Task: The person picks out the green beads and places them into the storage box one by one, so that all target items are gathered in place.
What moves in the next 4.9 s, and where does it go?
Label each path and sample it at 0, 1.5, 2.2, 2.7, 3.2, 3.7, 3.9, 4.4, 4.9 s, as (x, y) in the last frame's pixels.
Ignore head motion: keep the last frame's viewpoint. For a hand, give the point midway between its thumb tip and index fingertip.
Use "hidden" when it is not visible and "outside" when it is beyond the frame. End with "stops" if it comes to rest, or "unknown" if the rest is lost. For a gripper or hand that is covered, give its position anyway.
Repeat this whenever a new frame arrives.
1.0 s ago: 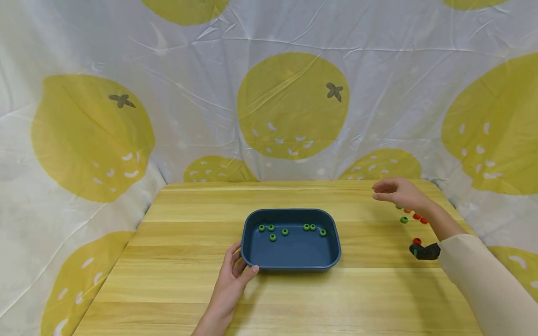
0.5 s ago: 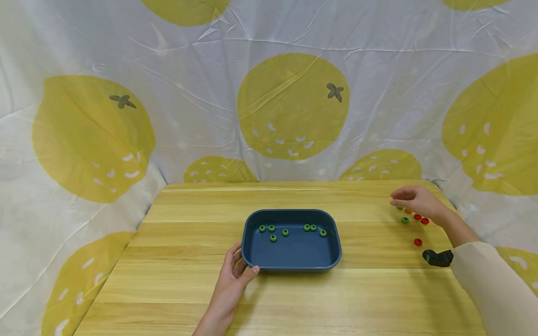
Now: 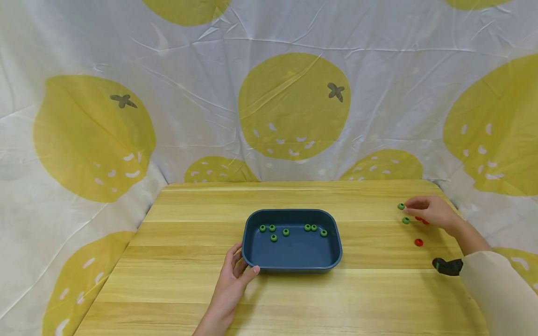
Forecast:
green bead: (406, 220) (407, 218) (395, 206) (374, 203) (359, 202) (344, 202) (338, 202) (316, 201) (301, 205)
right hand: (399, 208) (401, 218) (389, 207) (368, 205) (354, 204) (339, 204) (332, 204) (310, 206) (295, 209)

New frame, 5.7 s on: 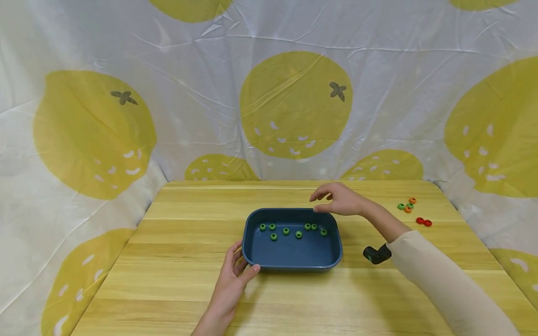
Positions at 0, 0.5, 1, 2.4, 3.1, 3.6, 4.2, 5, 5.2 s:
green bead: (409, 205) (409, 205) (409, 205) (409, 205) (409, 205) (410, 205) (412, 205) (395, 202) (388, 201)
right hand: (307, 207) (328, 203) (352, 198) (398, 198) (407, 206) (405, 206) (406, 205) (388, 203) (382, 203)

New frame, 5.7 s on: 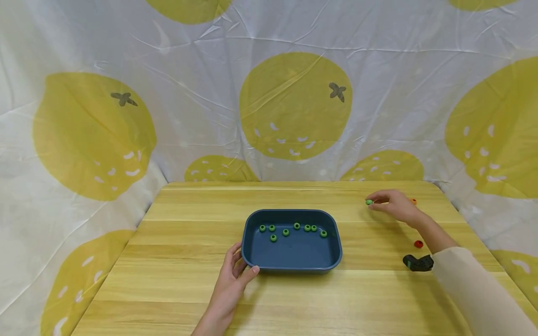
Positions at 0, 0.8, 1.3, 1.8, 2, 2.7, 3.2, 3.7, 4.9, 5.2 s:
green bead: (369, 202) (342, 199) (323, 199) (304, 196) (297, 199) (280, 204) (279, 231) stops
right hand: (363, 203) (336, 202) (317, 202) (298, 200) (291, 203) (274, 208) (281, 207) (299, 203) (354, 188) (368, 188)

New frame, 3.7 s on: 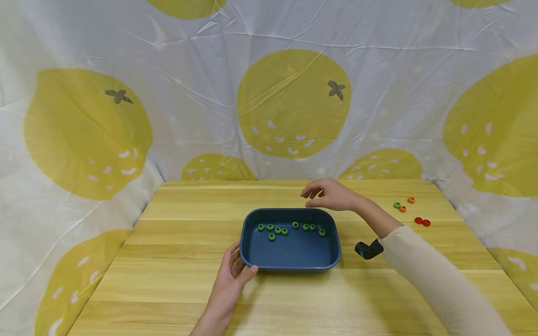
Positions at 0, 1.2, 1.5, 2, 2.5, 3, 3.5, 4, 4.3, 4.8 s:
green bead: (397, 204) (397, 204) (397, 204) (397, 204) (397, 204) (395, 205) (387, 197) (363, 195) (353, 194) (333, 197)
right hand: (298, 202) (353, 187) (366, 187) (386, 194) (390, 206) (389, 206) (380, 200) (357, 197) (347, 197) (325, 200)

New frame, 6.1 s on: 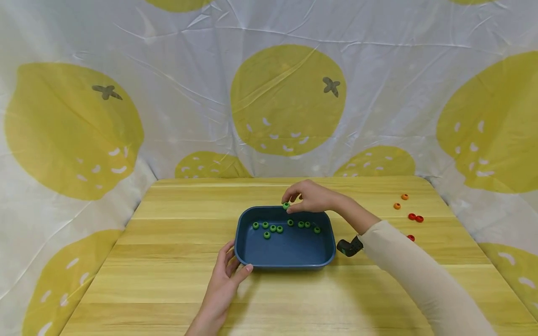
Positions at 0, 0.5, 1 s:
green bead: (286, 205) (280, 225) (280, 225)

